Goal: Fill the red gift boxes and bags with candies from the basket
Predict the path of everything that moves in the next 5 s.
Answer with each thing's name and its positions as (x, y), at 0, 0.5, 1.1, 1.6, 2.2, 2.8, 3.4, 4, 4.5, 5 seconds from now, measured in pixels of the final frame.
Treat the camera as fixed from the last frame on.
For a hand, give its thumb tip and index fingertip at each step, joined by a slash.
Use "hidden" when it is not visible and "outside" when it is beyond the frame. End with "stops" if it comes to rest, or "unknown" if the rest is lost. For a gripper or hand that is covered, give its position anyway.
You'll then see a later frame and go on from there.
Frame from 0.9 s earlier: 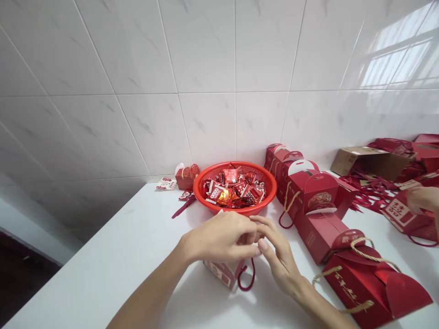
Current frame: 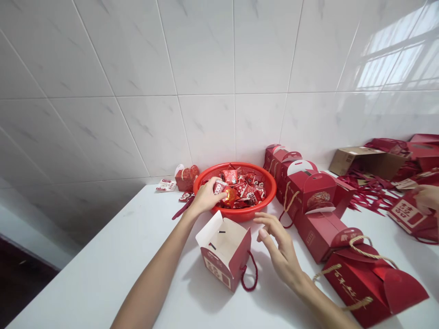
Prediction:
red candy packet with yellow emblem: (227, 193) (255, 207) (269, 212) (269, 212) (267, 215) (268, 216) (241, 211) (228, 253) hidden hidden
small dark red wrapped candy: hidden hidden hidden hidden (229, 195) (225, 231) (225, 246) hidden hidden hidden
left hand: (227, 194)/(223, 182) (251, 205)/(251, 190) (226, 185)/(224, 188) (222, 200)/(230, 197) (235, 200)/(233, 199) (221, 243)/(239, 235) (205, 232)/(214, 232) (205, 230)/(221, 230) (225, 275)/(229, 246) (223, 252)/(218, 233)
right hand: (261, 229)/(253, 223) (265, 219)/(258, 211) (273, 214)/(269, 211) (274, 214)/(270, 212) (272, 216)/(269, 214) (272, 216)/(269, 215) (245, 219)/(248, 197) (234, 232)/(234, 231) (239, 241)/(241, 216) (246, 238)/(240, 239)

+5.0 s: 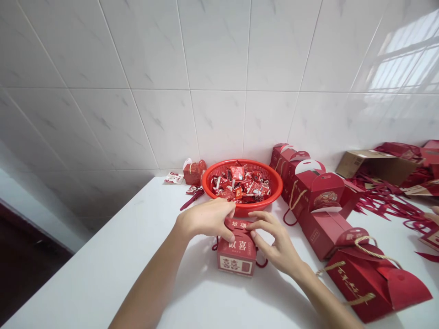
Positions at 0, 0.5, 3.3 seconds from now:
pink-red gift box with red cord: (237, 249) (236, 249) (358, 217)
left hand: (232, 241)/(227, 224) (234, 248)/(230, 226) (254, 215)/(263, 205)
right hand: (253, 229)/(247, 231) (252, 231)/(262, 235) (369, 204)/(373, 190)

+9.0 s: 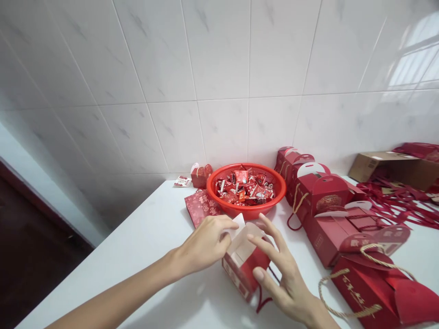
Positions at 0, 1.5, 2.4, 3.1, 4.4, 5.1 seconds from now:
pink-red gift box with red cord: (246, 260) (245, 251) (241, 251) stops
large red snack packet: hidden hidden hidden hidden (242, 175) (250, 182)
left hand: (227, 235)/(242, 234) (253, 202)/(256, 199) (254, 181)/(253, 183) (251, 182)/(251, 181) (254, 190)/(262, 190) (241, 176)/(247, 170)
right hand: (256, 266)/(248, 241) (262, 254)/(261, 225) (283, 216)/(275, 217) (264, 207)/(263, 207) (291, 206)/(295, 210) (280, 207)/(282, 204)

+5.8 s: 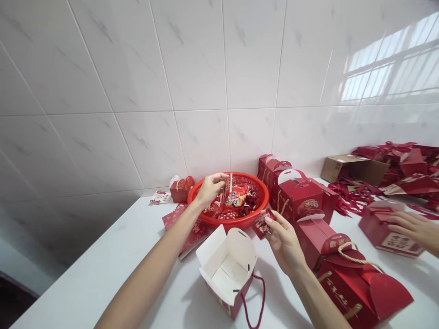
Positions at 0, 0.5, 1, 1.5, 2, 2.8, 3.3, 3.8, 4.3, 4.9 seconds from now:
pink-red gift box with red cord: (228, 271) (228, 271) (228, 271) (229, 280) (226, 279) (226, 281) (225, 280) (228, 279) (227, 281) (222, 284)
small maroon candy packet: (263, 225) (227, 292) (227, 292) (227, 292) hidden hidden hidden hidden hidden hidden
large red snack packet: (233, 194) (222, 227) (238, 232) (233, 249) (222, 286) (222, 286) (222, 286) (222, 286) hidden hidden
left hand: (228, 185)/(231, 182) (222, 206)/(217, 208) (219, 230)/(224, 232) (205, 256)/(216, 245) (204, 263)/(212, 246) (198, 286)/(221, 252) (209, 282)/(220, 258) (210, 278)/(214, 241) (218, 282)/(223, 258) (216, 277)/(220, 262)
right hand: (266, 217)/(263, 213) (241, 247)/(238, 241) (253, 230)/(256, 231) (245, 241)/(248, 233) (240, 252)/(239, 258) (238, 260)/(242, 268) (221, 281)/(237, 303) (250, 276)/(245, 248) (235, 273)/(232, 248) (244, 255)/(239, 254)

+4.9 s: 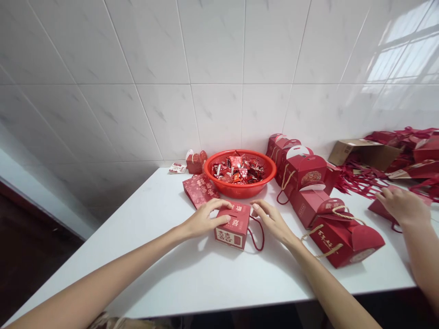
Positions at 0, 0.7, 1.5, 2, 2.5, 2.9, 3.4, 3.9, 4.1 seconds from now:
pink-red gift box with red cord: (233, 226) (231, 222) (385, 155) (345, 195) (341, 196) stops
flat red patterned gift bag: (200, 191) (200, 191) (200, 191) (200, 191) (200, 190) (201, 191) (201, 201) (222, 217) (231, 205)
left hand: (230, 217)/(232, 210) (230, 213)/(225, 207) (220, 201)/(224, 204) (219, 203)/(220, 208) (205, 201)/(206, 194) (203, 208)/(202, 205) (215, 212)/(212, 219) (230, 200)/(234, 196) (225, 196)/(230, 187)
right hand: (252, 205)/(247, 207) (225, 233)/(234, 206) (377, 162)/(415, 126) (338, 194)/(345, 187) (362, 179)/(365, 172) (262, 218)/(256, 214) (221, 233)/(222, 199) (239, 199)/(230, 194) (248, 191)/(239, 189)

